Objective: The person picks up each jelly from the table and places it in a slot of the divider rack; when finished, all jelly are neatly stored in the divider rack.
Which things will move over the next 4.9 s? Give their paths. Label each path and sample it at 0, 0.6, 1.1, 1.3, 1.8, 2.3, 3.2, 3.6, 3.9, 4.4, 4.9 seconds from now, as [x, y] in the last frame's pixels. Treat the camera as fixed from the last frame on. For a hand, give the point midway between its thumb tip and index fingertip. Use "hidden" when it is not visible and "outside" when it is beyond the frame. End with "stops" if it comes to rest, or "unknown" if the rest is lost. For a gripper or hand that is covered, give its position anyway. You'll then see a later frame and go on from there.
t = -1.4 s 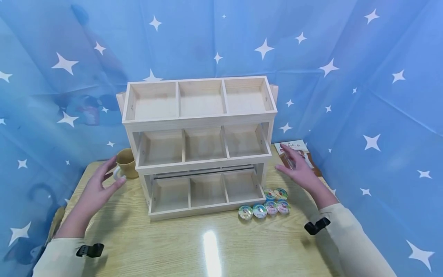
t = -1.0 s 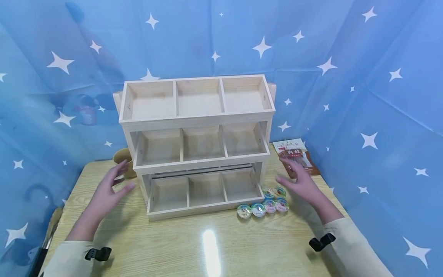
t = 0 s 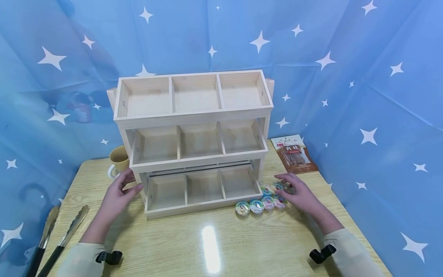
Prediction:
yellow jelly cup: [278, 188] [278, 188] [278, 187] [278, 187] [278, 187] [278, 182] [258, 183] [232, 185] [217, 186] [199, 188] [177, 189]
right hand: [281, 184] [277, 188] [280, 187] [280, 186] [280, 185] [281, 181] [262, 183] [235, 186] [221, 188] [202, 189] [179, 191]

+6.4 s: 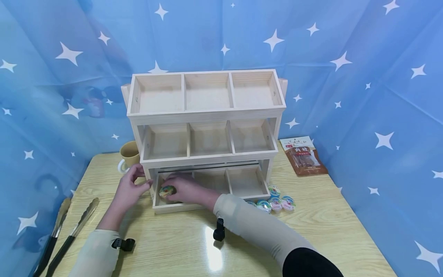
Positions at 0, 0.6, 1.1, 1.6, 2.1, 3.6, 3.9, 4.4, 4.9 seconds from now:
pink jelly cup: [287, 203] [287, 203] [287, 203] [287, 203] hidden [288, 203] [290, 202] [290, 193] [272, 189]
right hand: [169, 194] [169, 191] [179, 191] [213, 189] [255, 188] [290, 204] [293, 202] [293, 194] [275, 189]

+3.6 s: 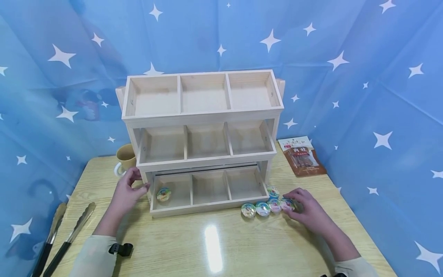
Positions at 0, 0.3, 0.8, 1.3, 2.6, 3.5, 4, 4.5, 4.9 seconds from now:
pink jelly cup: [287, 205] [289, 203] [289, 195] [271, 191] [195, 186] [179, 191] stops
right hand: [289, 205] [292, 204] [292, 195] [274, 190] [197, 187] [180, 192] stops

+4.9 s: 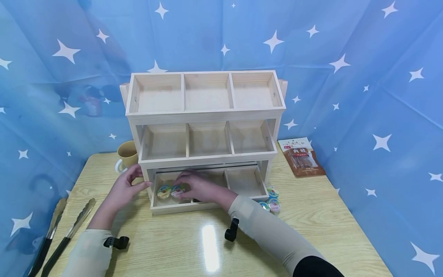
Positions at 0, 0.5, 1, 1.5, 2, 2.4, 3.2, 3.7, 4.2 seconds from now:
pink jelly cup: [274, 206] [274, 206] [274, 206] [274, 206] [274, 206] [274, 205] [276, 208] [275, 200] [242, 189]
right hand: [181, 192] [193, 190] [236, 192] [271, 197] [277, 205] [276, 207] [278, 208] [279, 200] [245, 191]

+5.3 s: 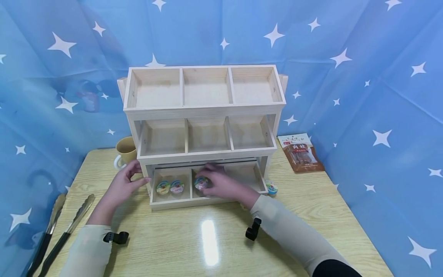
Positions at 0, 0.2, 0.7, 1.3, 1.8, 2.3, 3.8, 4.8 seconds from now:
right hand: [204, 185] [203, 185] [202, 186] [203, 186] [224, 185] [253, 191] [275, 188] [279, 183]

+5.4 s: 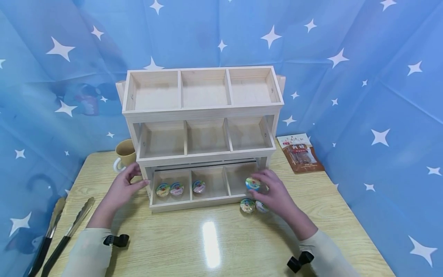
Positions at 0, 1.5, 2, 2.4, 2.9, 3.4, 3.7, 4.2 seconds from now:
blue jelly cup: [253, 184] [214, 186] stops
right hand: [255, 185] [216, 187] [216, 187] [216, 188] [217, 187] [240, 188] [257, 195] [265, 205]

